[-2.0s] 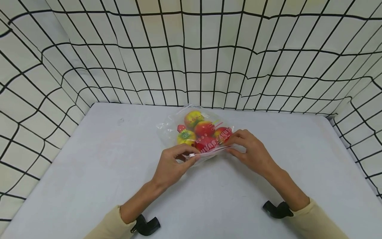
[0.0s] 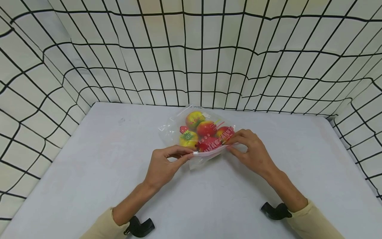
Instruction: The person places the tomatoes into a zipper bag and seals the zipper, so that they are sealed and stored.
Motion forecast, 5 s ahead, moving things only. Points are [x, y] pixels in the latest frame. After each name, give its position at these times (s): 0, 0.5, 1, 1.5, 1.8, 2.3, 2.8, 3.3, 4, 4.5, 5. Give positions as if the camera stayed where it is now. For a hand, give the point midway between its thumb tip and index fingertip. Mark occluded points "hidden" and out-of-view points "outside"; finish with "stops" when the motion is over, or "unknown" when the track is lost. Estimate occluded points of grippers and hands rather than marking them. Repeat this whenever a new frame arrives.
left hand: [186, 154] [185, 154] [186, 155] [186, 156] [186, 156] [188, 156] [188, 156] [188, 156] [194, 155] stops
right hand: [220, 148] [208, 151] [199, 154] [191, 155] [191, 156] [193, 156] [197, 157] [202, 156] [204, 155] [206, 154] [208, 153]

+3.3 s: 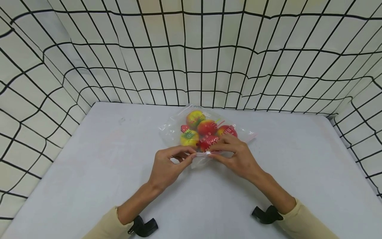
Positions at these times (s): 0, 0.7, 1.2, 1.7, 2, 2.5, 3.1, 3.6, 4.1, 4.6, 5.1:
right hand: [202, 155] [204, 154] [206, 153] [208, 152] [210, 152] [212, 152] [214, 151] [216, 151] [217, 151] [220, 149] [221, 149]

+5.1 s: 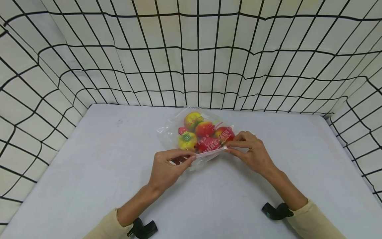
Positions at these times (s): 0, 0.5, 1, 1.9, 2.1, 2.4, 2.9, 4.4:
right hand: [219, 149] [221, 149] [223, 148] [227, 146] [227, 146] [229, 145] [231, 144] [236, 141]

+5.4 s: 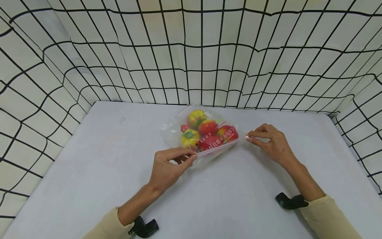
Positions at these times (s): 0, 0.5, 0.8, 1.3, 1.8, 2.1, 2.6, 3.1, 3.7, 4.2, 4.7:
right hand: [241, 139] [242, 138] [243, 138] [244, 137] [246, 136] [248, 135] [250, 134] [251, 131] [240, 136] [232, 141] [234, 140]

